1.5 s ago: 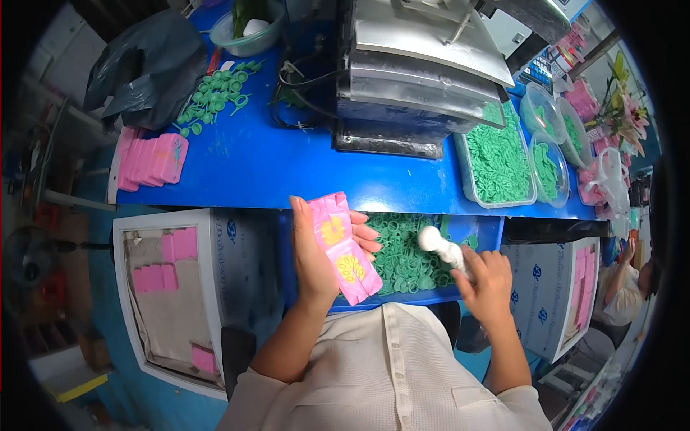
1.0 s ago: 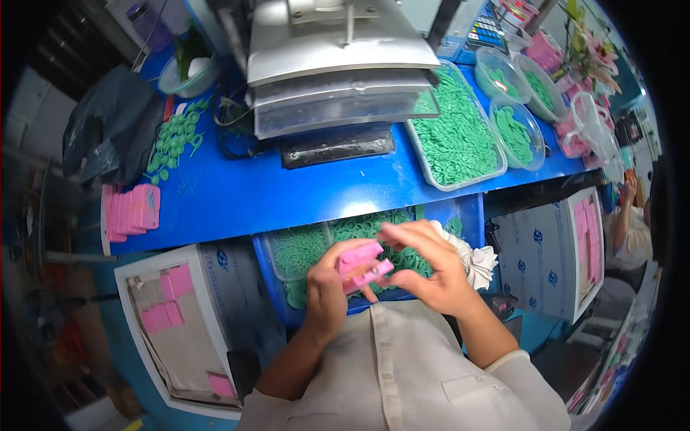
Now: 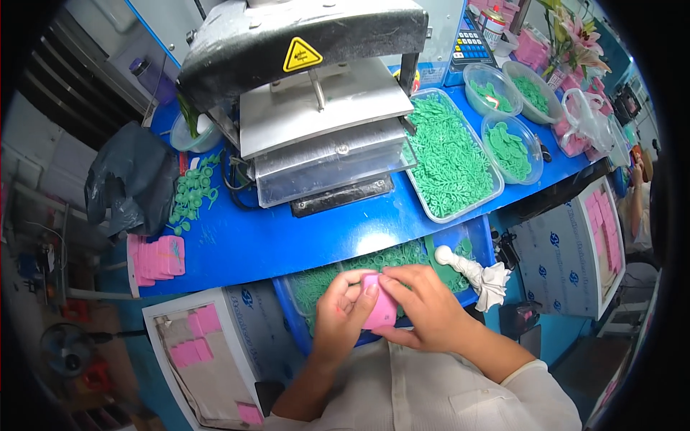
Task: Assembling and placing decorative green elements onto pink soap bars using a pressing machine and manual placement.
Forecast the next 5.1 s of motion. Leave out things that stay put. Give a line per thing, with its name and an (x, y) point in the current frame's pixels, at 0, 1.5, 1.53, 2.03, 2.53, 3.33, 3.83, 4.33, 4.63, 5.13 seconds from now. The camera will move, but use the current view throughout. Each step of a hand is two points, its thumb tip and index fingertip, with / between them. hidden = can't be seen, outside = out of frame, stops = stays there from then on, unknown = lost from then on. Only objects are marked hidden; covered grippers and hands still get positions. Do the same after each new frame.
pink silicone mold: (377, 302) (313, 278) (314, 278) (339, 333) (356, 329) (342, 174) hidden hidden hidden hidden
pink silicone mold: hidden (278, 247) (278, 247) (278, 247) (278, 247) (278, 247) (288, 241) (196, 295) (183, 326) (190, 327)
flat gray press plate: (334, 167) (337, 322) (338, 322) (341, 337) (350, 340) (354, 250) (326, 159) stops
left hand: (365, 285)/(367, 271) (326, 377)/(346, 369) (328, 377)/(348, 369) (349, 387)/(363, 375) (351, 395)/(366, 382) (329, 351)/(365, 324) (341, 239)/(291, 236) (215, 300)/(203, 302) (191, 328)/(186, 326) (210, 338)/(199, 337)
right hand: (382, 329)/(383, 282) (325, 305)/(309, 247) (326, 305)/(311, 247) (358, 355)/(340, 308) (371, 357)/(362, 299) (413, 345)/(412, 284) (394, 179)/(386, 138) (420, 142)/(414, 133) (428, 138)/(421, 128) (432, 132)/(423, 122)

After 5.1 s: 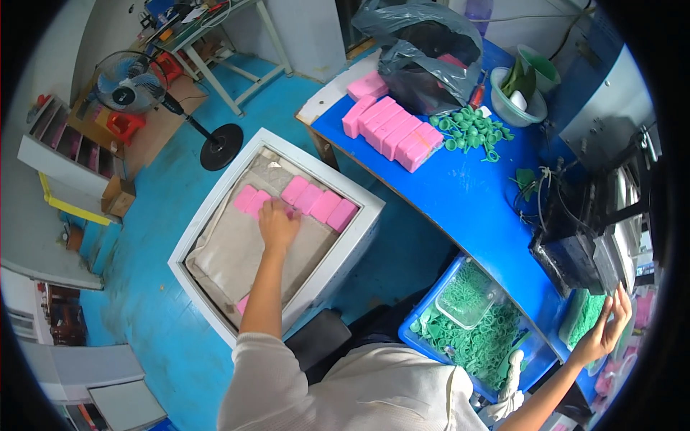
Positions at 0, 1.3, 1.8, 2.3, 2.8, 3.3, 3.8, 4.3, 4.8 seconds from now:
pink silicone mold: (284, 213) (553, 347) (561, 355) (558, 366) (564, 356) (551, 344) (541, 346) (532, 337) (530, 331)
green leaf-shaped piece: hidden hidden hidden (529, 358) (541, 342) (521, 345) (516, 351) (508, 351) (504, 348)
left hand: (297, 215)/(288, 205) (506, 364)/(518, 327) (518, 369)/(511, 350) (510, 380)/(504, 363) (508, 375)/(529, 351) (516, 327)/(533, 324) (505, 374)/(535, 332) (494, 370)/(521, 334) (491, 346)/(514, 327)
right hand: (610, 304)/(614, 296) (505, 363)/(524, 353) (507, 366)/(531, 354) (544, 357)/(540, 351) (551, 347)/(539, 338) (508, 362)/(531, 335) (505, 373)/(533, 348) (502, 371)/(523, 348) (498, 360)/(518, 355)

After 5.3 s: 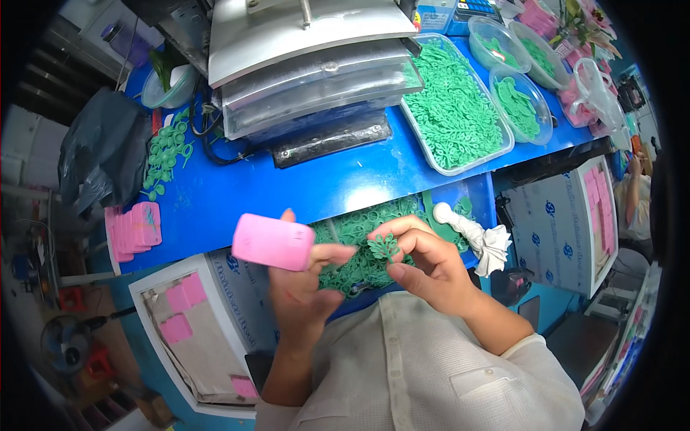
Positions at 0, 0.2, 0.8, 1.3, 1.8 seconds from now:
pink silicone mold: (273, 241) (299, 238) (302, 242) (312, 228) (299, 240)
green leaf-shaped piece: (383, 248) (363, 256) (364, 256) (366, 242) (390, 247)
left hand: (339, 288)/(304, 223) (372, 267)/(313, 216) (370, 263)/(325, 220) (373, 249)/(331, 211) (376, 265)/(322, 206)
right hand: (388, 274)/(394, 267) (380, 280)/(382, 274) (383, 271)/(384, 267) (388, 261)/(396, 243) (407, 261)/(415, 251)

